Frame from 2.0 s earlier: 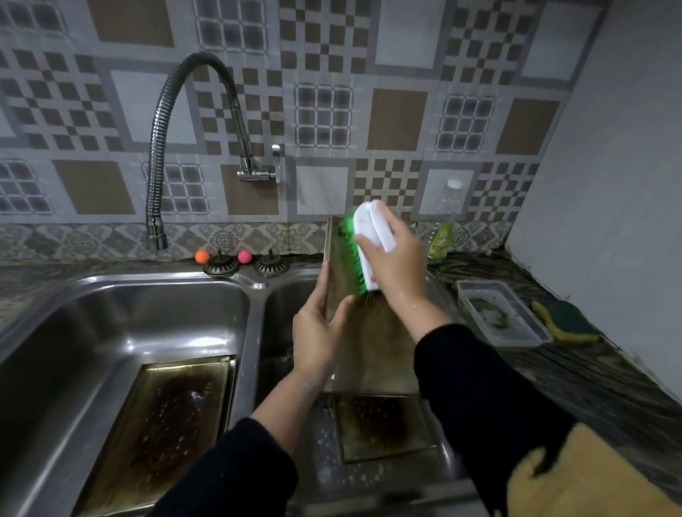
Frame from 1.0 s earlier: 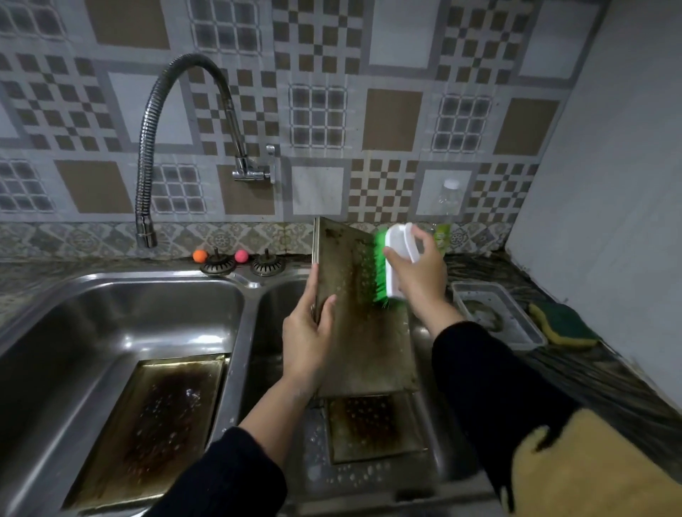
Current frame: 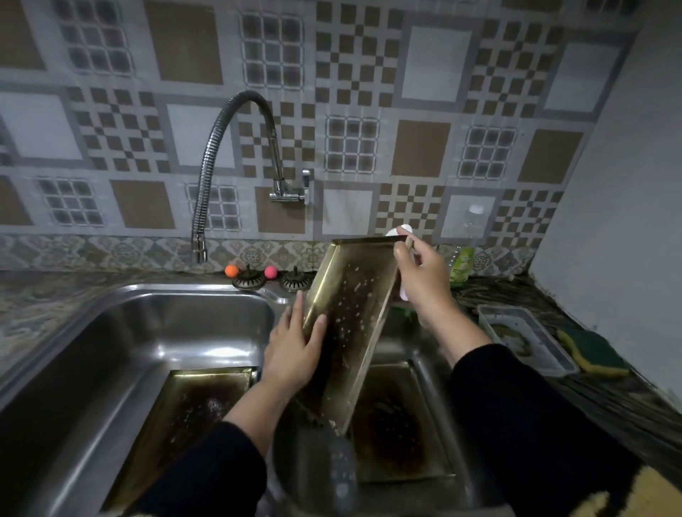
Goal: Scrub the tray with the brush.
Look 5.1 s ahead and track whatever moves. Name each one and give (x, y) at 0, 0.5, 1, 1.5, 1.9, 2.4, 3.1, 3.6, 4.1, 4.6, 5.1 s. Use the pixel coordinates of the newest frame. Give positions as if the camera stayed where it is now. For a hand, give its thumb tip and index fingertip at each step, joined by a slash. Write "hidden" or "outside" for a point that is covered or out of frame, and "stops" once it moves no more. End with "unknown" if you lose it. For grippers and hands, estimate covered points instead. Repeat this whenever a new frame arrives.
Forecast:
white scrub brush with green bristles: (401, 243) (328, 302) (325, 347) (347, 375) (417, 360) (510, 326) (508, 332) (505, 314) (385, 341) (355, 323) (367, 337)
stained rectangular metal baking tray: (347, 325) (228, 370) (199, 434) (188, 427) stops
metal baking tray with dark brown patch: (396, 424) (396, 424) (396, 424) (396, 424) (396, 424) (396, 424) (401, 417) (399, 395) (391, 343) (372, 329) (368, 319)
left hand: (324, 314)/(301, 286) (193, 361)/(168, 339) (166, 440)/(146, 410) (162, 409)/(158, 403) (318, 359)/(313, 339) (366, 418)/(357, 411) (368, 416)/(356, 373) (368, 385)/(358, 342) (355, 346)/(344, 306) (333, 343)/(327, 296) (336, 333)/(325, 289)
right hand: (399, 245)/(400, 229) (309, 293)/(337, 257) (316, 337)/(337, 298) (328, 359)/(341, 325) (404, 338)/(398, 321) (507, 306)/(504, 298) (500, 341)/(504, 307) (501, 323)/(505, 285) (378, 356)/(390, 305) (344, 318)/(362, 281) (359, 334)/(376, 297)

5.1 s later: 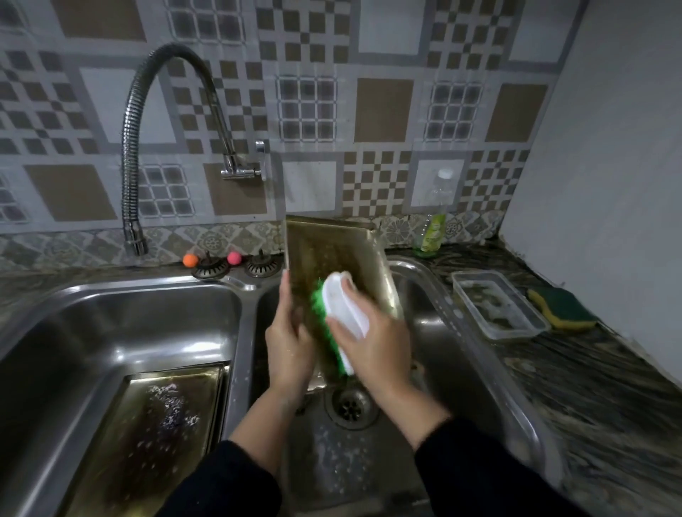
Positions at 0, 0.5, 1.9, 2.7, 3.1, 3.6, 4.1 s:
white scrub brush with green bristles: (339, 319) (360, 324) hidden (363, 290) (361, 327) (391, 319) (403, 297)
metal baking tray with dark brown patch: (339, 298) (341, 299) (362, 321) (359, 290) (340, 283) stops
left hand: (306, 317)/(290, 271) (316, 314)/(298, 269) (330, 316)/(310, 291) (337, 278)/(311, 240) (317, 266)/(293, 234) (327, 257)/(304, 224) (340, 265)/(316, 226)
right hand: (330, 316)/(346, 275) (347, 323)/(364, 281) (387, 242)/(401, 220) (350, 282)/(370, 241) (349, 323)/(366, 281) (380, 311)/(397, 278) (393, 282)/(407, 259)

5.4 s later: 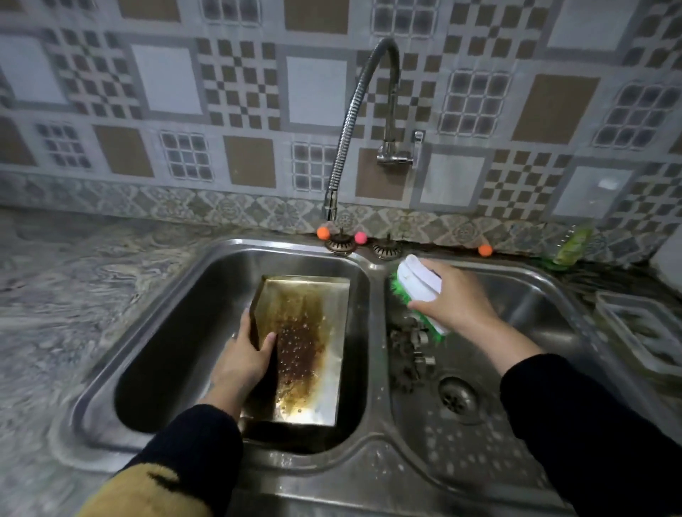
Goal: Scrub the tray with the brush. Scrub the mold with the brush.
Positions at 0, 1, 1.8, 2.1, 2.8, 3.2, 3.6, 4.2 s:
white scrub brush with green bristles: (421, 293) (453, 341) (656, 326) (639, 324) (532, 338) (519, 336) (521, 342) (528, 345)
metal baking tray with dark brown patch: (298, 348) (267, 368) stops
flower-shaped metal mold: hidden (407, 377) (436, 365) (444, 361) (508, 337) (479, 332) (491, 344) (507, 329)
left hand: (271, 330)/(245, 303) (354, 317)/(352, 301) (422, 377)/(416, 365) (446, 366)/(435, 363) (510, 352)/(500, 330) (486, 342)/(477, 328) (499, 356)/(489, 335) (491, 329)/(502, 324)
right hand: (406, 302)/(421, 257) (441, 348)/(444, 297) (640, 318)/(650, 287) (630, 332)/(637, 294) (527, 348)/(523, 299) (513, 345)/(514, 294) (514, 345)/(522, 302) (519, 343)/(528, 302)

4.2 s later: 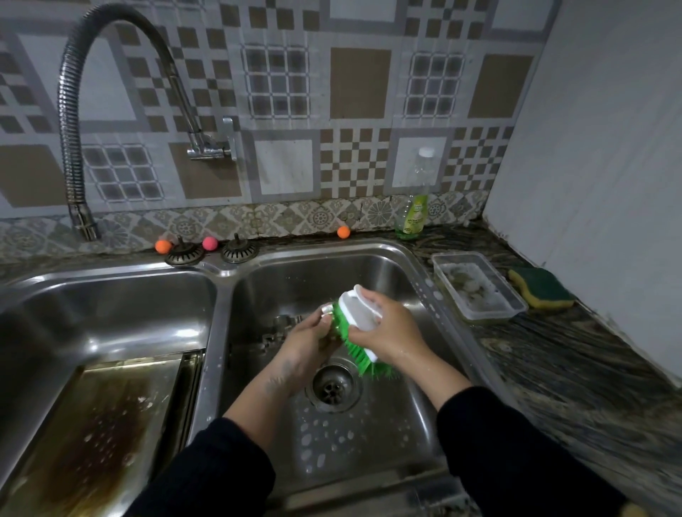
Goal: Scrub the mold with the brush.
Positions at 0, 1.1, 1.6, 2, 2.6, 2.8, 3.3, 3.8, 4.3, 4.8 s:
white scrub brush with green bristles: (358, 326) (338, 314) (312, 315) (311, 334) (314, 338) (366, 308) (478, 268) (467, 276) (365, 310) (333, 319)
flower-shaped metal mold: (329, 318) (313, 302) (263, 309) (145, 380) (122, 412) (115, 422) stops
round metal ring mold: hidden hidden (311, 354) (311, 354) (311, 354) (311, 354) (311, 354) (319, 349) (343, 329) (304, 330)
left hand: (328, 318)/(342, 308) (314, 304)/(325, 290) (276, 310)/(258, 293) (155, 386)/(143, 368) (164, 350)/(156, 331) (243, 317)/(247, 307) (326, 359)/(309, 337) (331, 364)/(306, 339) (360, 334)/(344, 320) (314, 324)/(319, 334)
right hand: (346, 328)/(356, 283) (332, 326)/(335, 275) (311, 329)/(306, 278) (304, 347)/(305, 296) (305, 353)/(308, 304) (355, 318)/(357, 274) (466, 272)/(476, 240) (457, 280)/(467, 247) (363, 322)/(359, 275) (325, 321)/(333, 275)

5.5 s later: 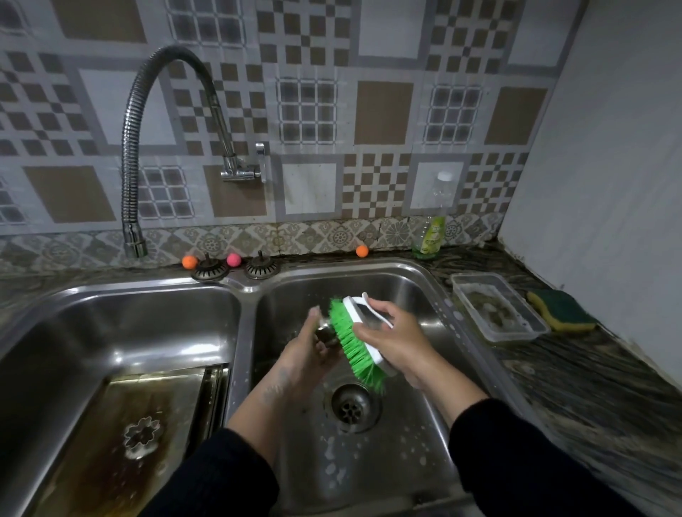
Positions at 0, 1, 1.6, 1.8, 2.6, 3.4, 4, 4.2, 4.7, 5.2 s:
white scrub brush with green bristles: (360, 338) (353, 328) (296, 310) (274, 314) (310, 342) (489, 288) (487, 300) (488, 298) (438, 297) (369, 344)
round metal ring mold: (326, 330) (318, 317) (275, 325) (244, 335) hidden hidden hidden hidden (153, 436) (153, 436)
small rounded metal mold: hidden hidden hidden hidden hidden (307, 345) (343, 356) (345, 358) (369, 322) (340, 335)
left hand: (318, 308)/(340, 322) (322, 307)/(328, 324) (290, 341)/(271, 319) (252, 347)/(232, 322) (177, 405)/(155, 389) (317, 359)/(301, 331) (354, 361)/(344, 345) (358, 360)/(346, 350) (375, 315)/(372, 314) (342, 317)/(349, 320)
right hand: (352, 325)/(366, 294) (342, 324)/(360, 291) (284, 317)/(295, 275) (264, 326)/(274, 279) (298, 351)/(310, 308) (476, 290)/(489, 260) (477, 304)/(487, 274) (480, 302)/(489, 270) (428, 300)/(434, 264) (360, 353)/(365, 307)

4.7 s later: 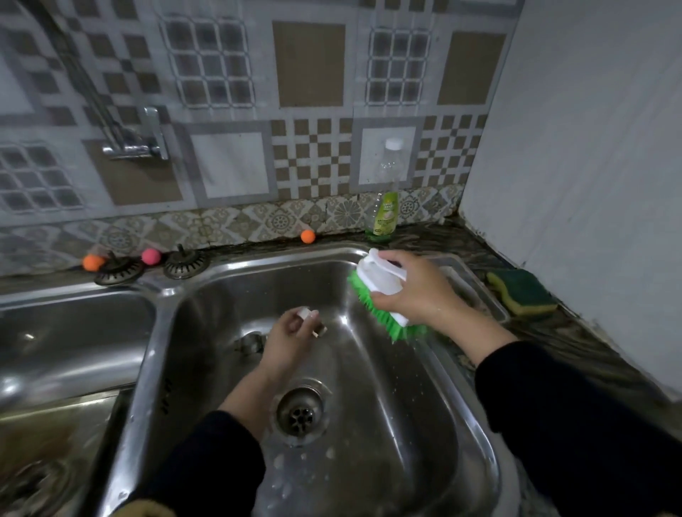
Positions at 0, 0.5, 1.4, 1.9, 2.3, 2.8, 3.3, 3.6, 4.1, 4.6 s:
white scrub brush with green bristles: (382, 290) (298, 355) (289, 333) (301, 342) (248, 354) (233, 345) (233, 367) (271, 356) (442, 266) (432, 283)
small rounded metal mold: (309, 322) (266, 345) (247, 345) (235, 342) (217, 356) (37, 405) hidden hidden hidden hidden
left hand: (315, 314)/(313, 311) (267, 324)/(282, 323) (272, 347)/(264, 322) (263, 352)/(238, 317) (240, 362)/(233, 339) (86, 394)/(59, 383) (51, 480)/(32, 454) (97, 386)/(86, 358) (271, 379)/(263, 361) (290, 373)/(281, 347)
right hand: (369, 295)/(377, 250) (285, 368)/(294, 309) (269, 336)/(289, 280) (282, 342)/(301, 287) (239, 373)/(240, 302) (222, 365)/(227, 298) (220, 385)/(228, 320) (253, 372)/(262, 312) (424, 266)/(437, 230) (422, 291)/(435, 256)

